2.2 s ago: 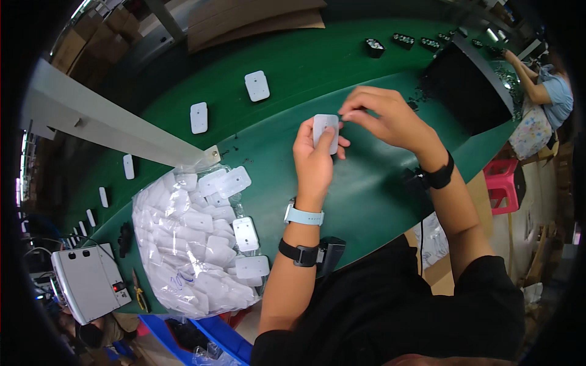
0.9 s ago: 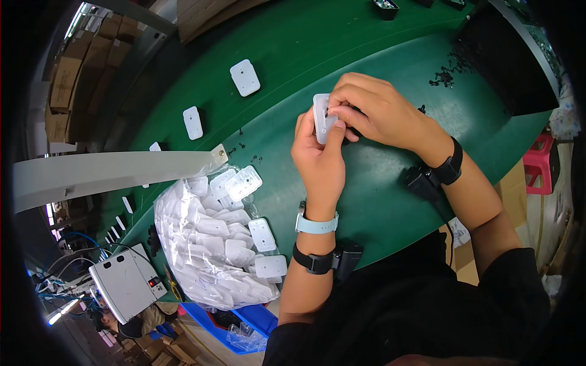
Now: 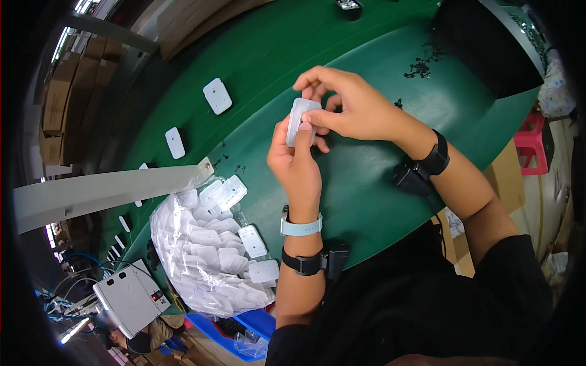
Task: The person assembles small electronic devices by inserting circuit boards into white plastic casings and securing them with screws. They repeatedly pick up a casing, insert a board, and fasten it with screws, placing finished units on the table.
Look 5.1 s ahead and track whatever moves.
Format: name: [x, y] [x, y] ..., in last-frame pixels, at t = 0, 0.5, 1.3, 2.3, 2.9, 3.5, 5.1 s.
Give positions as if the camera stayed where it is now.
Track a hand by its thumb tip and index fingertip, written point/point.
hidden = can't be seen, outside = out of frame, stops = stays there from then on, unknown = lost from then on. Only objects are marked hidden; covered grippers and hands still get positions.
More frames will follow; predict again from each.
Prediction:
white plastic cover: [303, 122] [310, 114] [296, 116] [289, 113] [270, 121] [266, 125] [311, 111]
black casing with circuit board: [348, 7] [341, 5] [334, 101] [318, 102] [305, 114] [304, 118] [336, 99]
small black button insert: [308, 111] [312, 108] [295, 110] hidden [269, 116] [264, 119] hidden
left hand: [306, 123]/[307, 109] [308, 115]/[314, 107] [281, 122]/[299, 109] [277, 125]/[285, 102] [257, 133]/[263, 110] [251, 140]/[254, 114] [311, 127]/[303, 108]
right hand: [310, 113]/[304, 98] [337, 20]/[338, 1] [343, 88]/[324, 78] [340, 119]/[333, 96] [333, 135]/[320, 125] [332, 137]/[321, 128] [326, 115]/[319, 96]

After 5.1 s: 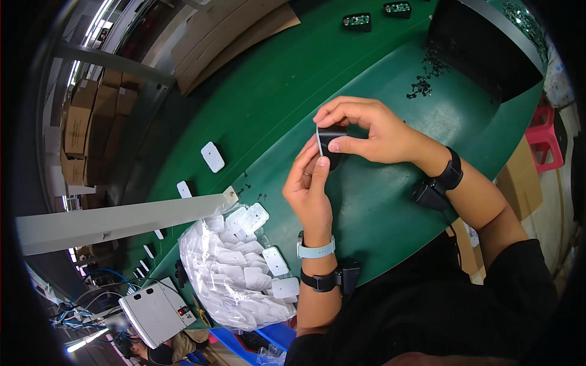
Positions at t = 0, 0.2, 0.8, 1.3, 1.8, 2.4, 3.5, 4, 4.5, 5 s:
white plastic cover: [320, 144] [318, 139] [330, 139] [295, 115] [244, 122] stops
black casing with circuit board: [332, 142] [330, 139] [328, 120] hidden hidden hidden hidden hidden hidden hidden
white plastic cover: hidden hidden hidden hidden hidden [291, 156] [334, 170] [323, 157] [322, 155] [327, 154]
left hand: [322, 157]/[314, 139] [325, 156]/[316, 140] [325, 149]/[317, 138] [317, 149]/[295, 142] [332, 146]/[319, 141] [293, 145]/[321, 124] [335, 170]/[329, 153] [330, 146]/[335, 147] [325, 141]/[334, 142] [329, 151]/[327, 139]
right hand: [333, 146]/[325, 129] [334, 142]/[327, 124] [336, 140]/[320, 120] [307, 104]/[295, 93] [247, 167]/[233, 152] [314, 168]/[294, 174] [420, 106]/[413, 103] [430, 85]/[428, 81] [421, 82]/[421, 79] [419, 78]/[418, 76]

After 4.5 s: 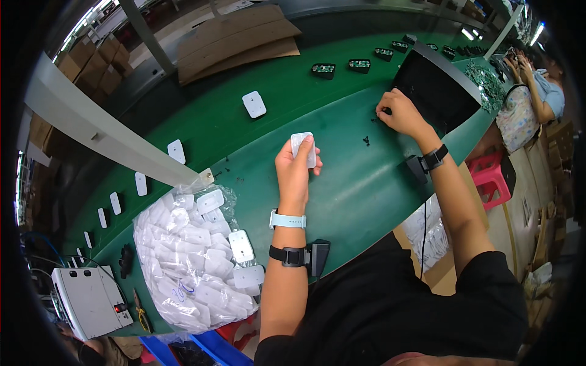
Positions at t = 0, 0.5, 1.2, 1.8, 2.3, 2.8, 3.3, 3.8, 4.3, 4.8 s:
white plastic cover: [303, 149] [306, 150] [299, 145] [300, 146] [302, 147] [303, 148] [302, 148] [306, 151] [312, 147] [281, 142]
black casing with circuit board: [322, 70] [322, 70] [322, 70] [322, 70] [322, 70] [322, 70] [322, 70] [322, 70] [322, 70] [294, 81]
small black button insert: hidden hidden [311, 140] [311, 139] [309, 144] [307, 145] [305, 146] [310, 148] [316, 144] [280, 139]
left hand: [309, 137]/[314, 141] [309, 147]/[309, 139] [304, 148]/[298, 137] [305, 152]/[298, 141] [305, 151]/[304, 142] [307, 151]/[306, 144] [302, 150]/[299, 145] [307, 151]/[305, 148] [313, 148]/[315, 149] [282, 141]/[287, 138]
right hand: [384, 114]/[383, 112] [382, 111]/[382, 109] [316, 141]/[317, 136] [321, 142]/[317, 136] [319, 150]/[314, 144] [319, 150]/[316, 146] [315, 146]/[310, 131] [315, 148]/[311, 138] [322, 134]/[313, 121] [304, 86]/[298, 77]

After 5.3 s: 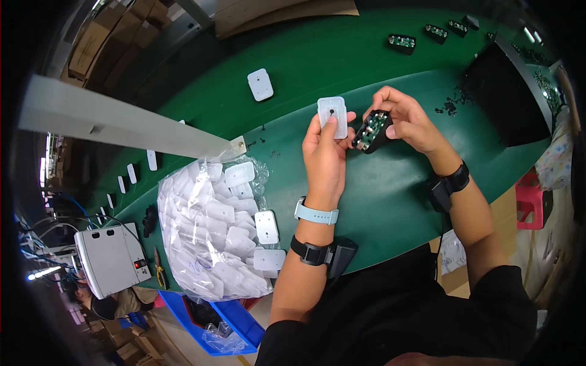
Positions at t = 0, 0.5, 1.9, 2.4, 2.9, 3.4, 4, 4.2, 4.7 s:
white plastic cover: [332, 117] [344, 121] [357, 120] [362, 123] [358, 121] [352, 120] [353, 119] [355, 119] [367, 125]
black casing with circuit board: [372, 131] [385, 119] [384, 113] [387, 112] [383, 114] [376, 112] stops
small black button insert: [331, 112] [344, 116] hidden hidden hidden hidden hidden hidden hidden
left hand: [332, 119]/[337, 107] [327, 120]/[343, 109] [360, 135]/[352, 115] [366, 138]/[355, 117] [365, 135]/[350, 109] [360, 135]/[345, 110] [361, 138]/[348, 112] [362, 137]/[351, 113] [365, 134]/[360, 116]
right hand: [386, 130]/[375, 108] [383, 118]/[367, 100] [372, 125]/[366, 105] [372, 123]/[368, 105] [371, 122]/[368, 102] [373, 125]/[359, 97] [373, 129]/[362, 101] [374, 129]/[362, 103] [373, 127]/[371, 106]

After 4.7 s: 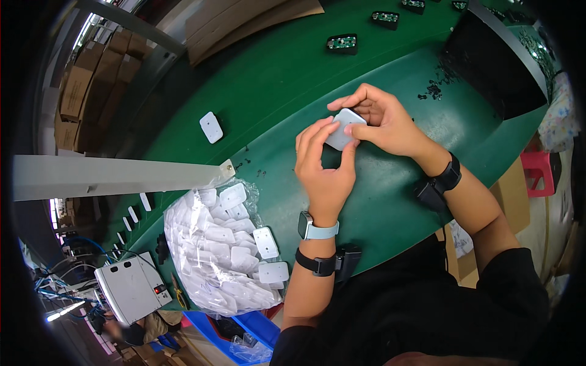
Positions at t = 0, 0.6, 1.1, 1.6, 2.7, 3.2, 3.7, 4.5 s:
white plastic cover: [344, 129] [348, 128] [348, 128] [348, 129] [331, 118] [332, 118] [328, 120] [317, 126]
left hand: [345, 138]/[334, 122] [341, 137]/[330, 123] [340, 137]/[330, 124] [341, 138]/[331, 124] [338, 135]/[325, 118] [340, 137]/[330, 121] [334, 135]/[319, 114] [308, 132]/[309, 110]
right hand: [350, 130]/[345, 109] [353, 126]/[346, 106] [353, 128]/[347, 108] [356, 127]/[348, 109] [349, 128]/[339, 100] [348, 130]/[339, 103] [347, 130]/[333, 102] [360, 124]/[338, 103]

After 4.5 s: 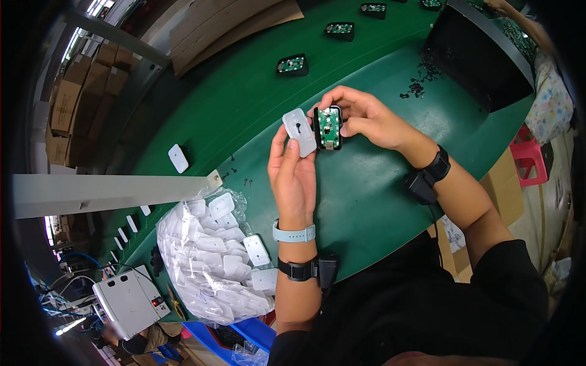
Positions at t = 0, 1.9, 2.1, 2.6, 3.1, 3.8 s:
white plastic cover: [299, 132] [311, 132] [318, 130] [331, 129] [332, 127] [225, 114]
black casing with circuit board: [329, 127] [328, 134] [326, 129] [319, 117] [322, 116] [234, 94]
left hand: [290, 139]/[292, 117] [321, 143]/[303, 128] [322, 141]/[305, 125] [324, 142]/[314, 130] [329, 139]/[318, 129] [322, 134]/[317, 126]
right hand: [342, 128]/[319, 108] [330, 136]/[316, 114] [332, 132]/[320, 110] [335, 127]/[333, 111] [337, 125]/[335, 106] [233, 108]/[225, 97]

